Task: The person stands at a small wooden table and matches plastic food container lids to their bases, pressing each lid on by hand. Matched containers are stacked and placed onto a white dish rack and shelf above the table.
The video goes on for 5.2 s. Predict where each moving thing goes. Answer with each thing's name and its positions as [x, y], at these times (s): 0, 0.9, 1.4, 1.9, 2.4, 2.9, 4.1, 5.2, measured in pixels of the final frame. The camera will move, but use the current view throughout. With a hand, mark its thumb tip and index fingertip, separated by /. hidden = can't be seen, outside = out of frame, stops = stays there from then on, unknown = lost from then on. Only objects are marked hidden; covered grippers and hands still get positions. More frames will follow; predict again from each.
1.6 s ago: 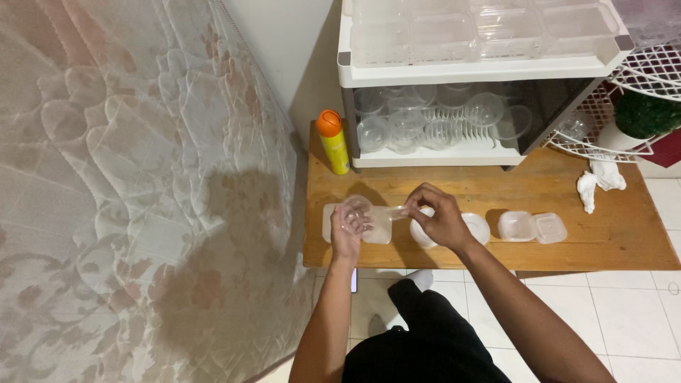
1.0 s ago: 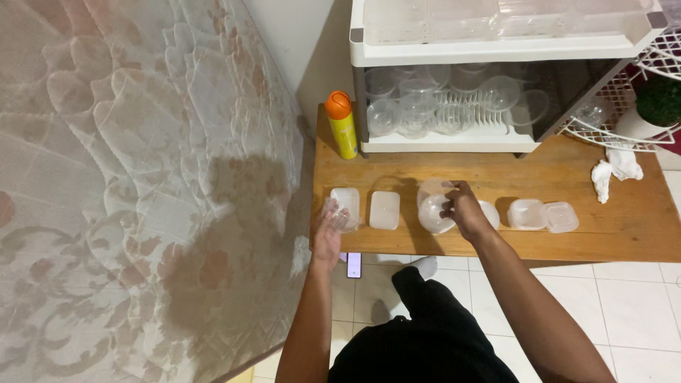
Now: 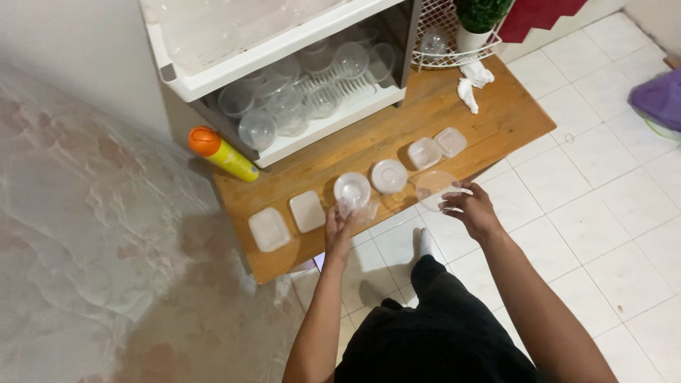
clear round plastic cup: [360, 209] [346, 192] [348, 190] [351, 190] [351, 192] [352, 193] [346, 190] [346, 190]
clear round plastic lid: [437, 190] [399, 191] [388, 179] [386, 177] [383, 179] [385, 178] [376, 176] [376, 176]
left hand: [354, 211]/[343, 197] [362, 210]/[344, 195] [363, 215]/[348, 198] [364, 212]/[349, 195] [365, 213]/[351, 199] [365, 212]/[352, 200] [295, 191]/[286, 184] [267, 163]/[263, 160]
right hand: [455, 199]/[456, 184] [410, 191]/[408, 182] [399, 184]/[398, 183] [394, 179]/[404, 176] [392, 181]/[409, 178] [398, 177]/[402, 185] [358, 169]/[352, 158] [275, 135]/[278, 140]

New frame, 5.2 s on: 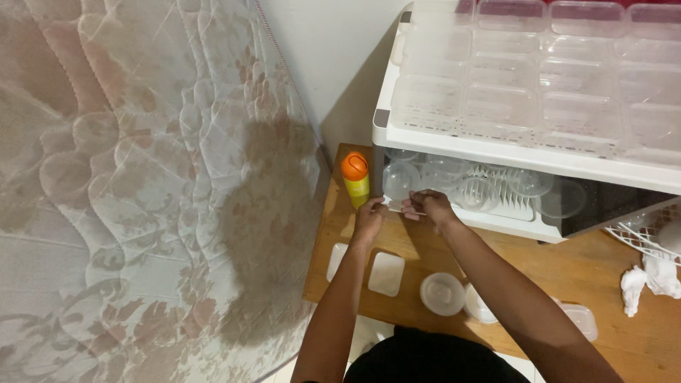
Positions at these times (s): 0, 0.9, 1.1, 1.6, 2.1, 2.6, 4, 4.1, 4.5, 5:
clear round plastic cup: [400, 182] [406, 245] [410, 263] [420, 311] [436, 322] [455, 308] [434, 292] stops
clear round plastic lid: [400, 179] [408, 242] [412, 267] [422, 318] [441, 332] [478, 327] [476, 301] stops
left hand: [385, 207]/[384, 200] [386, 223]/[410, 225] [394, 242]/[416, 246] [418, 280]/[435, 288] [435, 291]/[451, 299] [451, 277]/[468, 286] [422, 284]/[416, 276] [422, 286]/[415, 276] [424, 290]/[413, 278] [425, 293]/[413, 283]
right hand: [413, 193]/[411, 197] [417, 261]/[419, 271] [427, 282]/[439, 254] [434, 315]/[440, 304] [458, 328]/[463, 321] [490, 325]/[500, 320] [488, 311]/[492, 313] [486, 311]/[493, 316] [482, 307]/[497, 319] [482, 307]/[489, 317]

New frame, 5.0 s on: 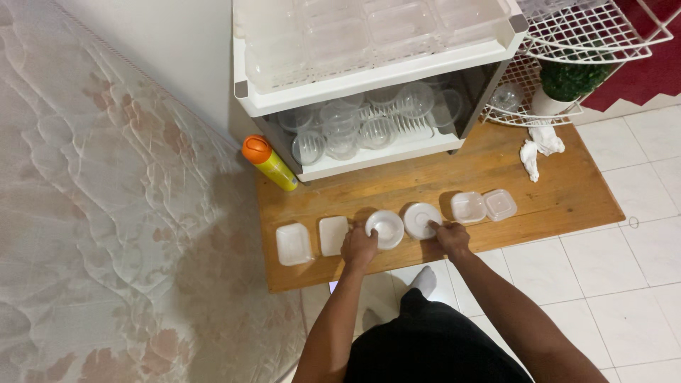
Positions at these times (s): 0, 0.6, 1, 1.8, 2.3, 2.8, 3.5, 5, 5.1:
clear round plastic cup: [377, 134] [377, 134] [377, 134] [377, 134] [377, 134] [377, 134] [400, 170] [390, 236] [391, 235]
clear round plastic lid: [377, 131] [377, 131] [377, 131] [377, 131] [377, 131] [377, 131] [402, 166] [392, 234] [393, 233]
left hand: [375, 231]/[364, 229] [378, 229]/[364, 229] [376, 230]/[354, 231] [365, 220]/[363, 219] [383, 182]/[371, 166] [386, 173]/[368, 156] [377, 156]/[401, 156] [370, 216]/[387, 210] [372, 216]/[388, 210]
right hand: [429, 223]/[441, 230] [428, 223]/[428, 233] [432, 227]/[444, 232] [451, 223]/[451, 215] [427, 167]/[421, 164] [398, 144]/[398, 150] [405, 150]/[398, 145] [395, 236]/[409, 218] [396, 236]/[411, 217]

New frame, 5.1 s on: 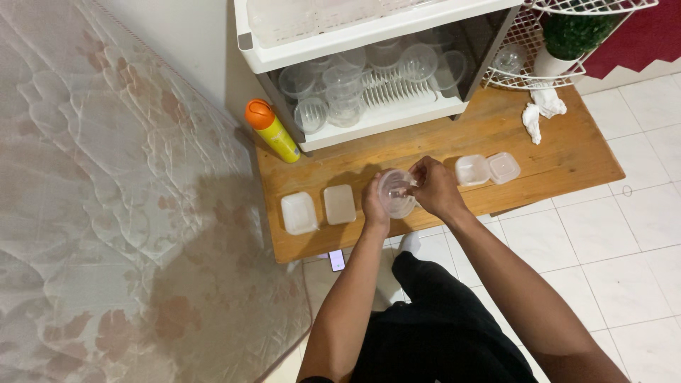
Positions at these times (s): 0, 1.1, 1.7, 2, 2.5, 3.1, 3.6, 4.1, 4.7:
clear round plastic cup: [396, 195] [402, 203] [400, 196] [402, 196] [387, 194] stops
clear round plastic lid: [398, 191] [406, 201] [404, 194] [406, 194] [413, 181] [438, 192] [427, 190] stops
left hand: [376, 176]/[392, 171] [388, 175]/[406, 171] [385, 173]/[401, 172] [387, 173]/[403, 173] [371, 174]/[379, 168] [387, 203]/[366, 180] [394, 212]/[387, 196] stops
right hand: [401, 194]/[416, 175] [406, 190]/[409, 177] [408, 180]/[416, 170] [408, 183]/[417, 175] [424, 179]/[431, 172] [455, 191]/[454, 182] [445, 194]/[452, 185] [435, 195]/[449, 187] [431, 194]/[449, 178]

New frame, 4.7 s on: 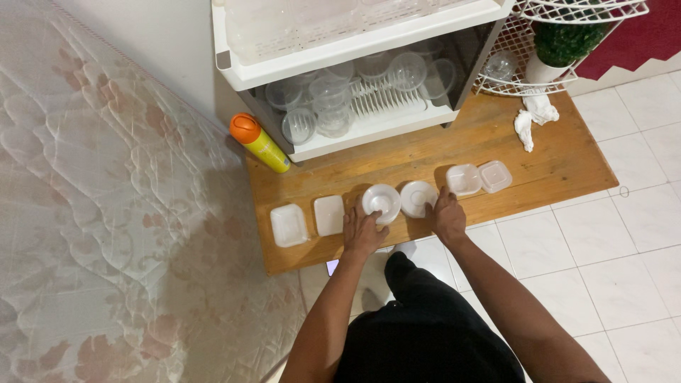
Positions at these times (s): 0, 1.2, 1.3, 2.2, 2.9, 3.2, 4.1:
clear round plastic cup: [381, 203] [377, 201] [376, 202] [380, 203] [381, 219] stops
left hand: [387, 230]/[381, 212] [384, 224]/[377, 211] [384, 224]/[377, 212] [387, 216]/[373, 195] [406, 142]/[394, 126] [401, 113]/[391, 102] [403, 106]/[398, 114]
right hand: [426, 205]/[444, 188] [418, 218]/[416, 195] [417, 219]/[416, 194] [420, 209]/[418, 195] [438, 135]/[438, 125] [435, 112]/[429, 105] [428, 91]/[431, 90]

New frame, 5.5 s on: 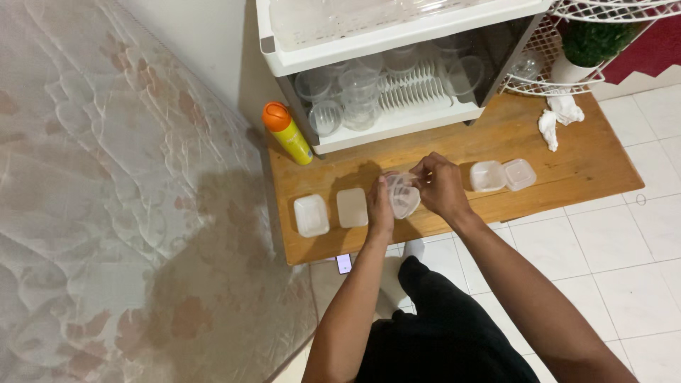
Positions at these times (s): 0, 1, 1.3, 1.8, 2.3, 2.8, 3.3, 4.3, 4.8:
clear round plastic cup: [401, 197] [403, 201] [391, 188] [392, 193] [399, 191] [398, 193] [397, 191] [396, 193] [393, 196]
clear round plastic lid: [402, 194] [407, 199] [406, 185] [452, 181] [452, 189] [439, 190] [437, 189] [438, 191] [432, 192]
left hand: [381, 179]/[398, 178] [387, 182]/[402, 180] [375, 175]/[380, 167] [395, 193]/[371, 177] [404, 216]/[397, 201] [402, 218]/[396, 200] [400, 218]/[395, 199] [400, 217]/[394, 201] [398, 221]/[392, 194]
right hand: [413, 180]/[416, 173] [408, 187]/[415, 176] [416, 180]/[427, 172] [463, 181]/[464, 167] [467, 188]/[469, 179] [450, 195]/[457, 195] [443, 216]/[436, 187] [445, 215]/[438, 191] [437, 211]/[434, 188]

